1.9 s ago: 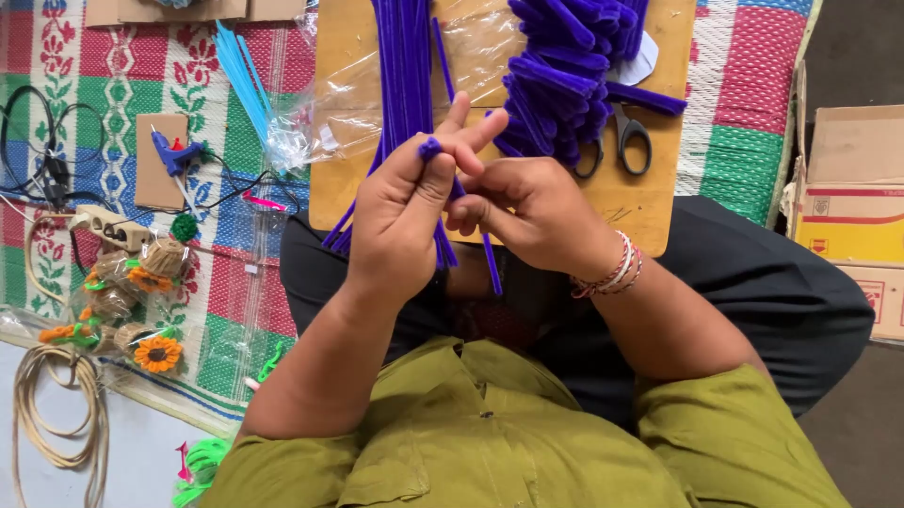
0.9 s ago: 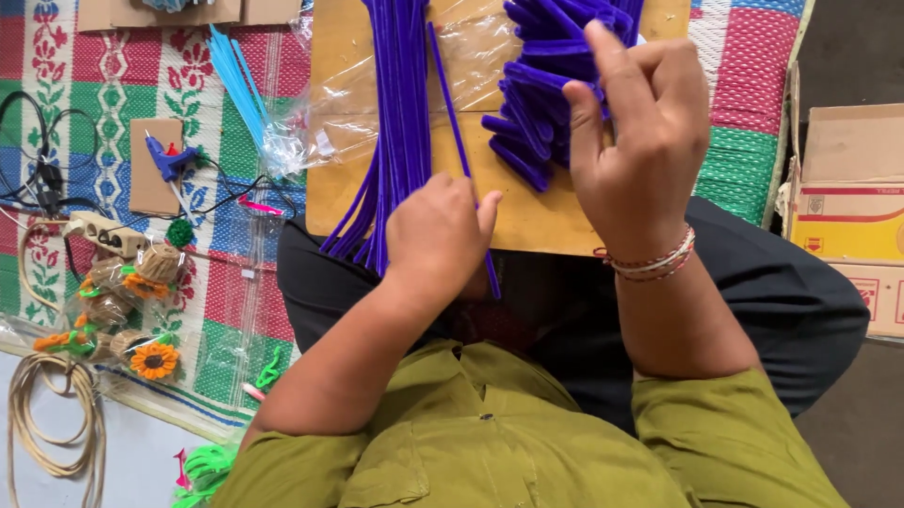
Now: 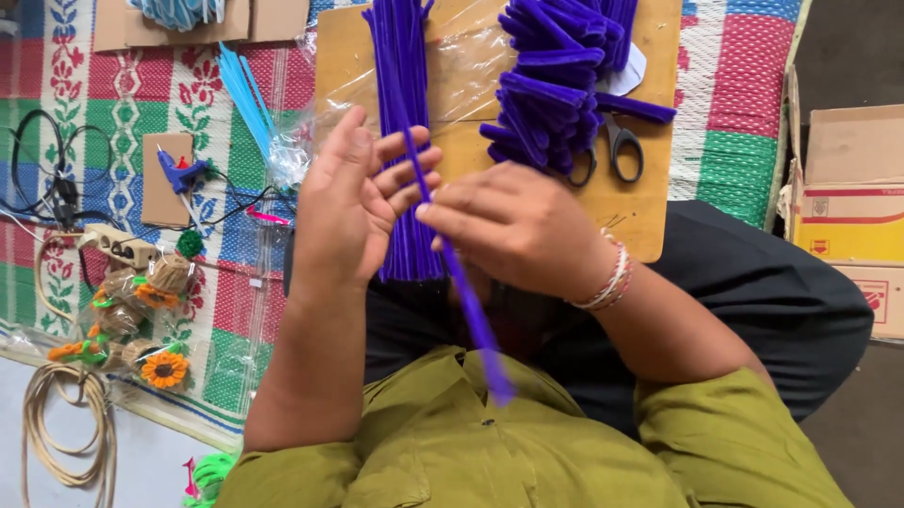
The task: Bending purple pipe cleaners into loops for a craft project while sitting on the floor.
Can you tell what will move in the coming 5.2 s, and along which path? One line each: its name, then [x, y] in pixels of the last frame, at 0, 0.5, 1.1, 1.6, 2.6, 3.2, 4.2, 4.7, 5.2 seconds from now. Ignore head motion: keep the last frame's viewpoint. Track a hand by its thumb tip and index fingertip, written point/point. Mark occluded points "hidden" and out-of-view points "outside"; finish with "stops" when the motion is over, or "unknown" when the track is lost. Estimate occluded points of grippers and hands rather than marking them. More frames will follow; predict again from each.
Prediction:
purple pipe cleaner: [445, 247] [414, 175] [406, 167] [415, 176] [412, 180] [394, 169] [409, 194] [437, 191] [448, 190]
left hand: [354, 136]/[360, 107] [382, 145]/[404, 128] [382, 146]/[415, 129] [392, 154]/[423, 139] [386, 147]/[417, 132] [366, 141]/[389, 145] [379, 141]/[397, 117] [428, 171]/[461, 159] [444, 183]/[467, 161]
right hand: [438, 236]/[424, 210] [429, 231]/[450, 251] [432, 236]/[451, 247] [437, 234]/[449, 255] [445, 238]/[439, 250] [443, 244]/[430, 228] [437, 246]/[421, 243] [441, 226]/[451, 222] [448, 211]/[452, 216]

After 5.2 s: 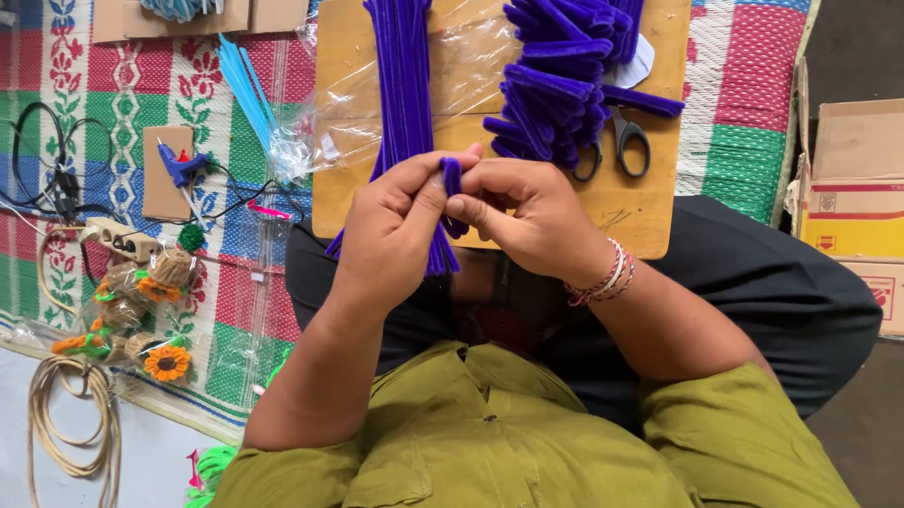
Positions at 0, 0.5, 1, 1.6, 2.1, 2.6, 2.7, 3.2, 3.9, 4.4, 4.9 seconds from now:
purple pipe cleaner: [452, 188] [458, 188] [434, 171] [458, 188] [456, 183] [462, 160] [464, 162] hidden hidden hidden hidden
left hand: [448, 180]/[471, 158] [467, 179]/[488, 156] [410, 141]/[436, 148] [460, 177]/[475, 186] [448, 168]/[468, 174] [400, 153]/[418, 156] [402, 155]/[420, 161] [451, 180]/[434, 168] [425, 172]/[403, 160] [408, 160]/[404, 178] [405, 157]/[408, 177]
right hand: [452, 209]/[457, 214] [450, 195]/[455, 208] [446, 200]/[450, 203] [473, 215]/[458, 196] [480, 205]/[454, 182] [483, 178]/[485, 149] [479, 181]/[488, 155] [594, 51]/outside [497, 148]/[498, 119] [431, 225]/[414, 205] [440, 214]/[416, 193]

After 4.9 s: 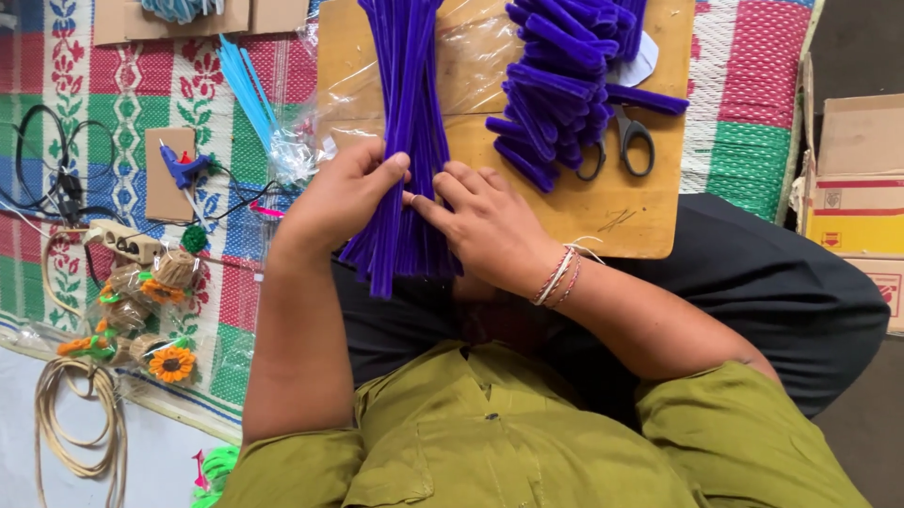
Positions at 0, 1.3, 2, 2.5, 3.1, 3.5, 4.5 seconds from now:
left hand: [406, 160]/[409, 179] [379, 170]/[389, 176] [409, 186]/[409, 183] [408, 177]/[408, 189] [395, 178]/[400, 183] [396, 170]/[399, 175] [351, 154]/[356, 140]
right hand: [440, 216]/[416, 195] [447, 222]/[416, 195] [454, 225]/[419, 199] [452, 221]/[412, 196] [455, 220]/[413, 184] [455, 215]/[411, 183] [425, 266]/[400, 258]

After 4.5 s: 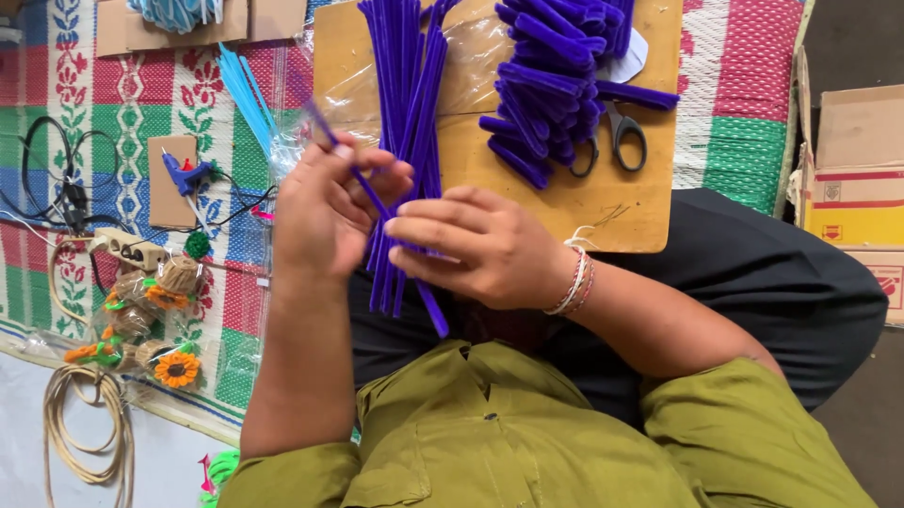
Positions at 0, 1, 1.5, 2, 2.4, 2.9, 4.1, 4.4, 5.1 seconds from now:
purple pipe cleaner: [383, 213] [401, 199] [414, 200] [355, 201] [365, 228] [370, 234] [401, 228] [418, 216] [433, 217]
left hand: [339, 152]/[344, 138] [375, 175]/[385, 158] [396, 180]/[412, 154] [288, 166]/[301, 156] [280, 179]/[283, 167] [281, 180]/[283, 174] [358, 168]/[377, 151] [405, 194]/[422, 166] [425, 212]/[446, 189]
right hand: [414, 263]/[389, 254] [424, 235]/[427, 227] [429, 230]/[428, 225] [417, 256]/[417, 251] [428, 261]/[432, 272] [432, 267]/[426, 258] [422, 266]/[402, 261] [428, 250]/[435, 256] [438, 239]/[448, 259]

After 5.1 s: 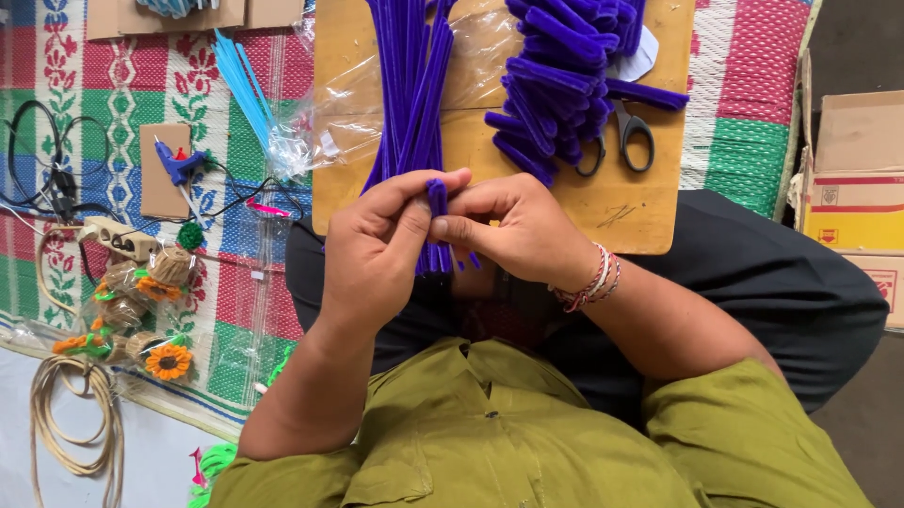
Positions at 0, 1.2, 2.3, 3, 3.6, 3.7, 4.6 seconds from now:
purple pipe cleaner: [438, 207] [426, 229] [550, 50] [560, 23] hidden hidden hidden
purple pipe cleaner: hidden hidden hidden hidden [378, 149] [368, 143] [421, 199]
left hand: [429, 202]/[452, 179] [418, 212]/[427, 216] [438, 193]/[430, 150] [392, 181]/[391, 160] [387, 168]/[382, 152] [379, 159]/[372, 145] [414, 192]/[425, 194]
right hand: [442, 231]/[452, 252] [434, 250]/[414, 222] [567, 75]/[591, 73] [608, 59]/[592, 43] [547, 101]/[544, 97] [512, 131]/[507, 118] [432, 225]/[414, 216]

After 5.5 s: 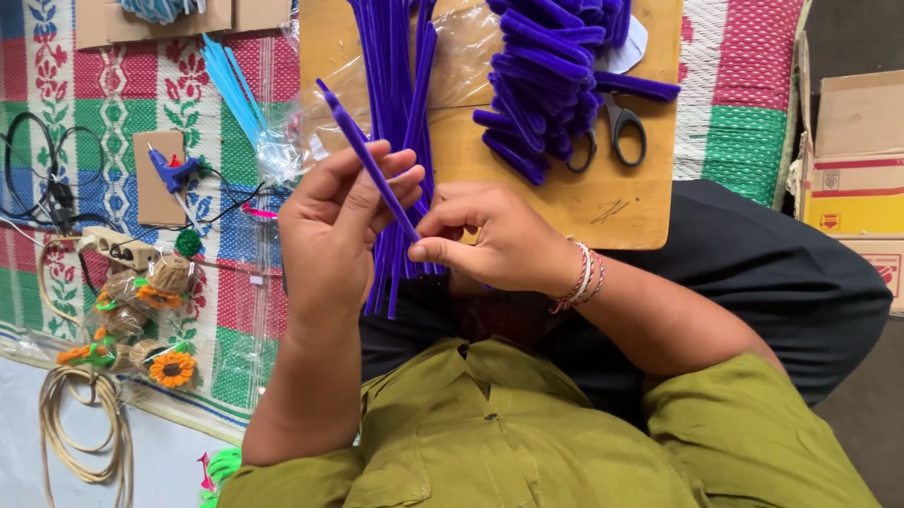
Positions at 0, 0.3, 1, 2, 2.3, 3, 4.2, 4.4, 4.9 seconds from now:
purple pipe cleaner: [374, 172] [379, 174] [392, 186] [358, 179] [358, 203] [386, 225] [411, 211] [407, 210] [417, 217]
left hand: [373, 174]/[380, 150] [369, 183]/[381, 165] [379, 189]/[395, 171] [359, 173]/[385, 148] [319, 156]/[338, 139] [362, 172]/[385, 136] [402, 203]/[435, 186] [406, 194]/[431, 189] [419, 211]/[438, 215]
right hand: [420, 256]/[426, 254] [420, 256]/[434, 258] [428, 264]/[451, 264] [421, 262]/[421, 252] [424, 286]/[404, 243] [411, 256]/[392, 257] [420, 238]/[426, 237] [420, 240]/[422, 232] [427, 251]/[422, 234]

